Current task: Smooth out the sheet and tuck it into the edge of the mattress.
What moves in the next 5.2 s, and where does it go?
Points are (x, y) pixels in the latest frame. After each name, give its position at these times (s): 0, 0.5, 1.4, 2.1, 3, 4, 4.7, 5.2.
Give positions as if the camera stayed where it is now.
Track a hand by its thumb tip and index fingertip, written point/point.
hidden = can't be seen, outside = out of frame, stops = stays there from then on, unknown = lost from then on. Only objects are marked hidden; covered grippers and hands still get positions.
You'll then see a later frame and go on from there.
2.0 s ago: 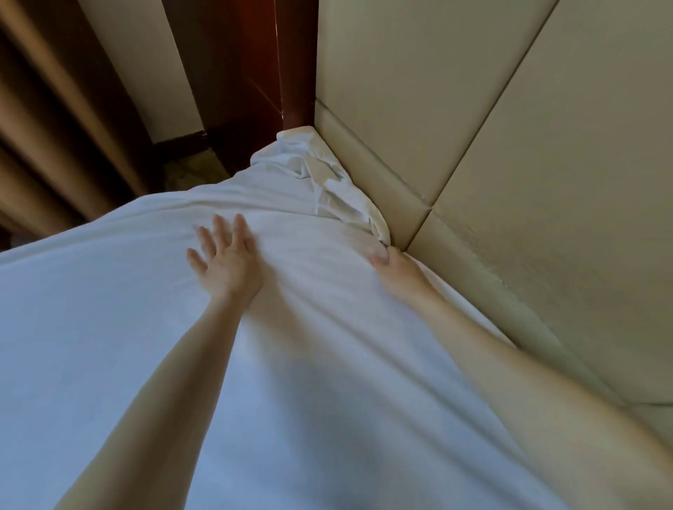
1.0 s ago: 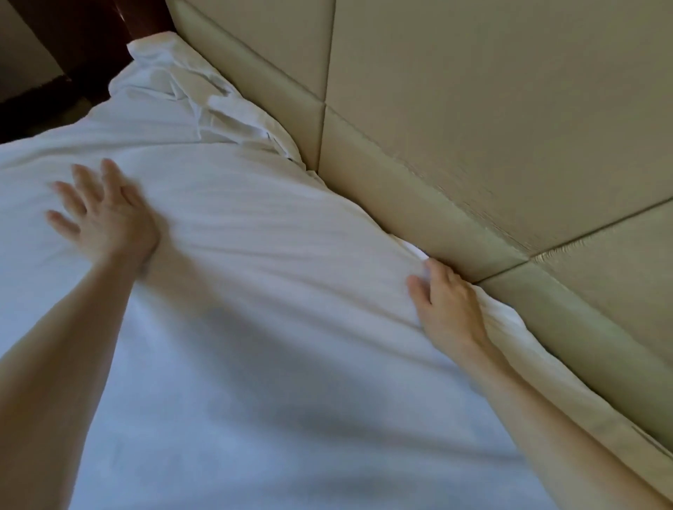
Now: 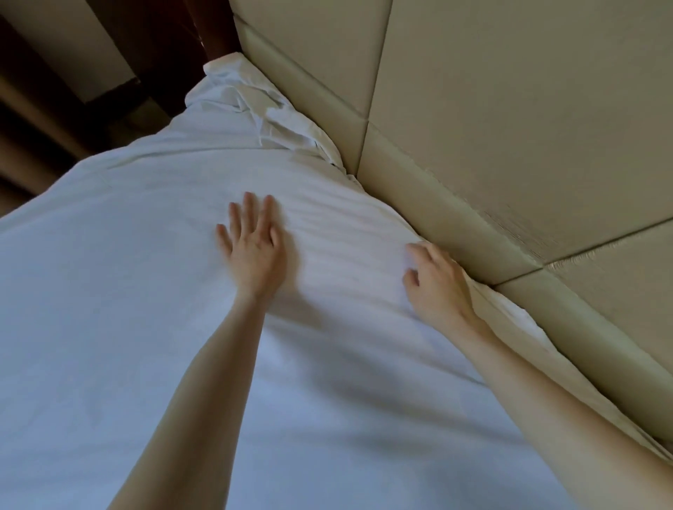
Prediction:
white bed sheet: (284, 347) (172, 284) (159, 283) (183, 269) (180, 445) stops
left hand: (269, 227)/(264, 197) (219, 180)/(204, 148) (219, 175)/(205, 151) (219, 176)/(206, 157) (44, 445)/(88, 397) unknown
right hand: (416, 268)/(410, 256) (261, 127)/(253, 102) (233, 90)/(252, 97) (243, 137)/(243, 118) (224, 277)/(183, 295) unknown

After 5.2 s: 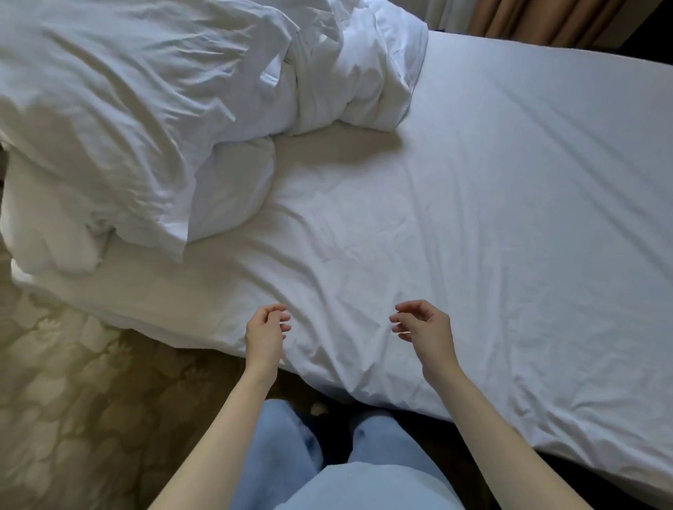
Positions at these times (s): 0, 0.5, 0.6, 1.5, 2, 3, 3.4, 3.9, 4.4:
white bed sheet: (431, 226) (431, 226) (431, 226) (334, 277) (340, 276) (323, 275) (329, 277) (349, 273) (359, 271)
left hand: (271, 311)/(285, 305) (167, 295)/(176, 291) (148, 297)/(157, 293) (126, 318)/(131, 319) (139, 318)/(142, 318) (110, 320)/(110, 329) (122, 319)/(129, 319) (166, 324)/(175, 328) (249, 343)/(254, 350)
right hand: (399, 319)/(395, 312) (279, 303)/(276, 296) (258, 305)/(257, 298) (221, 344)/(209, 343) (218, 345)/(210, 343) (184, 360)/(180, 358) (200, 346)/(194, 348) (285, 361)/(299, 372) (353, 380)/(348, 382)

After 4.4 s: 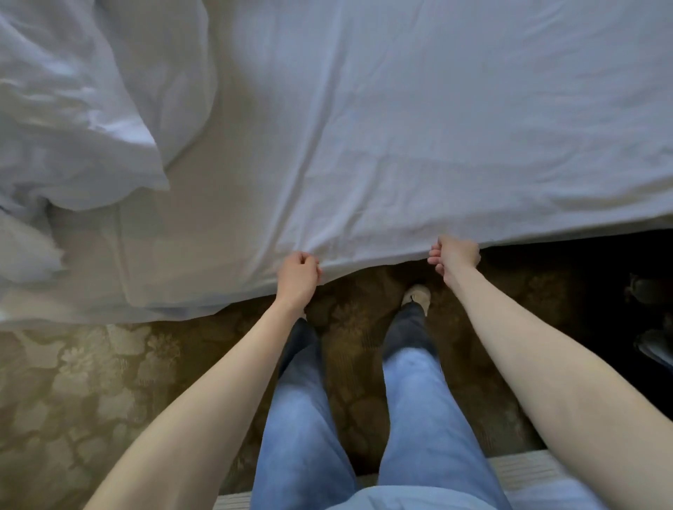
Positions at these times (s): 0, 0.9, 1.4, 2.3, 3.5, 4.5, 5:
white bed sheet: (368, 137) (406, 115) (455, 24) stops
left hand: (309, 256)/(319, 261) (376, 252)/(381, 221) (405, 189)/(410, 184) outside outside outside outside
right hand: (442, 240)/(435, 246) (484, 248)/(480, 251) (578, 205)/(564, 217) outside outside outside outside

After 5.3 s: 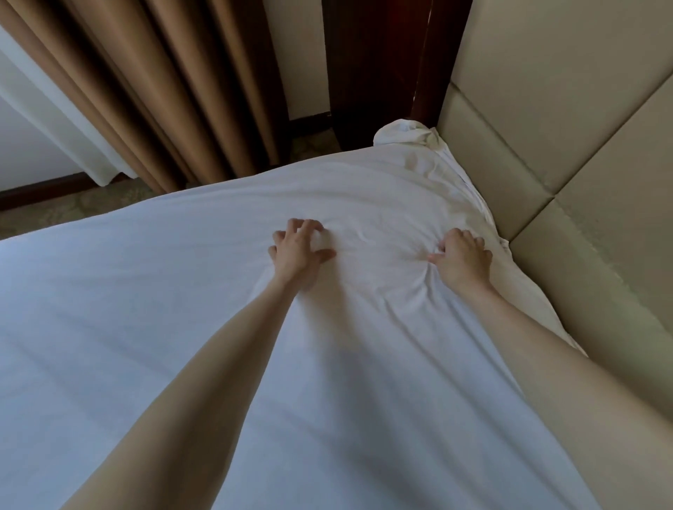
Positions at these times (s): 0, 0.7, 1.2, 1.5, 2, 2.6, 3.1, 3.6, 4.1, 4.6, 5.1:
white bed sheet: (305, 358) (319, 340) (342, 320) (343, 308) (354, 287) (376, 294) (375, 290) (385, 285) (357, 285) (350, 305) (213, 401)
left hand: (330, 247)/(321, 228) (321, 204)/(324, 209) (352, 203)/(350, 182) (354, 192)/(352, 187) (368, 179)/(364, 174) (381, 190)/(387, 164) (377, 180)/(381, 179) (375, 160)/(379, 157) (384, 172)/(386, 153) (384, 220)/(383, 195) (324, 350)/(354, 334)
right hand: (431, 253)/(448, 244) (451, 220)/(456, 220) (438, 211)/(451, 208) (447, 201)/(456, 202) (443, 193)/(447, 198) (418, 200)/(437, 196) (424, 206)/(432, 197) (431, 190)/(437, 190) (450, 176)/(449, 155) (449, 194)/(440, 192) (526, 320)/(505, 316)

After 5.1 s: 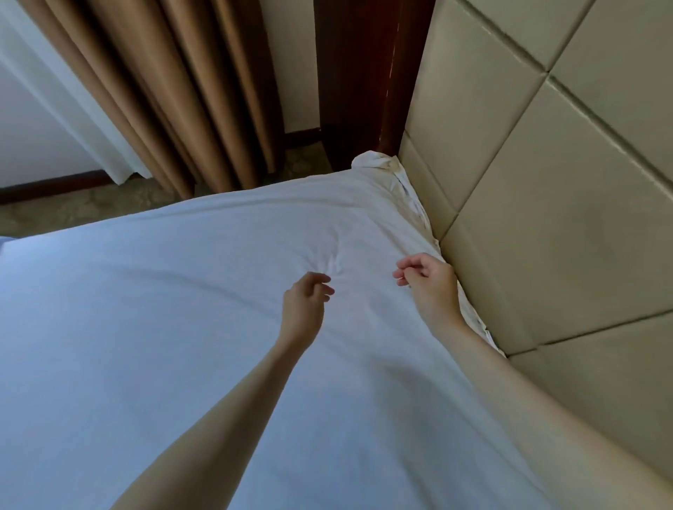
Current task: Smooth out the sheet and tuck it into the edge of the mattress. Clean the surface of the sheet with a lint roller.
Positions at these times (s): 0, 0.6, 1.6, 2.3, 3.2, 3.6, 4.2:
left hand: (316, 290)/(331, 283) outside outside outside outside unknown
right hand: (411, 274)/(398, 270) outside outside outside outside unknown

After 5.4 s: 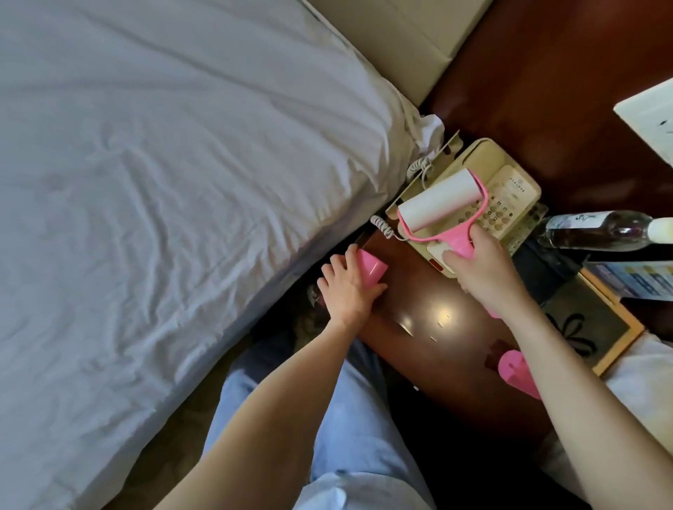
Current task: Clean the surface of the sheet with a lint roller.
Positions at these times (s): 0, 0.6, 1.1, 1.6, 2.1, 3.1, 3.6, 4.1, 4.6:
pink lint roller: (447, 216) (436, 198) (129, 287) outside outside outside outside outside outside
left hand: (385, 287)/(351, 248) (294, 263)/(312, 261) (57, 362)/(79, 342) outside outside outside outside outside outside
right hand: (444, 253)/(450, 251) (436, 249)/(448, 255) (225, 289)/(238, 294) outside outside outside outside outside outside

